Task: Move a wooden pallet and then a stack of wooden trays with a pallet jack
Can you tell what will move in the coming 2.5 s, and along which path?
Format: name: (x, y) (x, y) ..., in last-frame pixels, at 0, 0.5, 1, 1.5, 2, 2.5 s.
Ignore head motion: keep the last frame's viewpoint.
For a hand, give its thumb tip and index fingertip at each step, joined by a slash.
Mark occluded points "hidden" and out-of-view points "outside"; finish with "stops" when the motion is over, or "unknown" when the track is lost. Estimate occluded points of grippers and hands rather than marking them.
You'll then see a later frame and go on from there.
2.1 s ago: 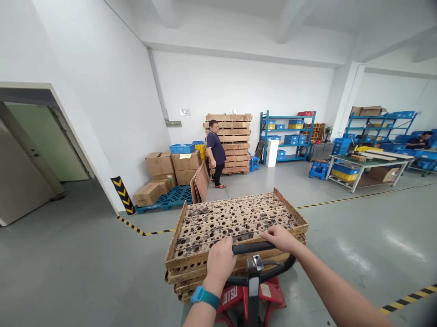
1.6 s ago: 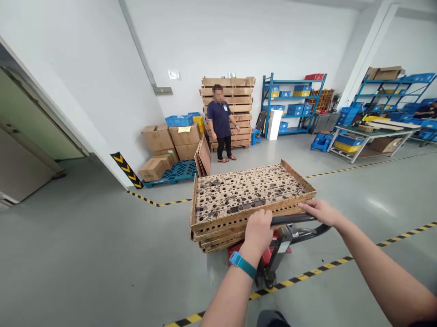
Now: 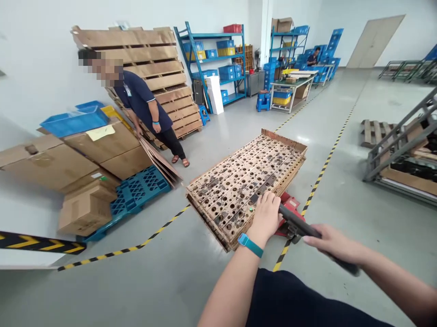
red pallet jack: (288, 218) (260, 235) (231, 273) outside outside outside
stack of perforated wooden trays: (244, 183) (229, 193) (201, 211) (176, 234) (116, 265) outside
left hand: (280, 214)/(283, 208) (278, 275)/(278, 248) outside/(212, 298) outside outside outside
right hand: (303, 242)/(315, 246) (315, 287)/(334, 308) outside outside outside unknown

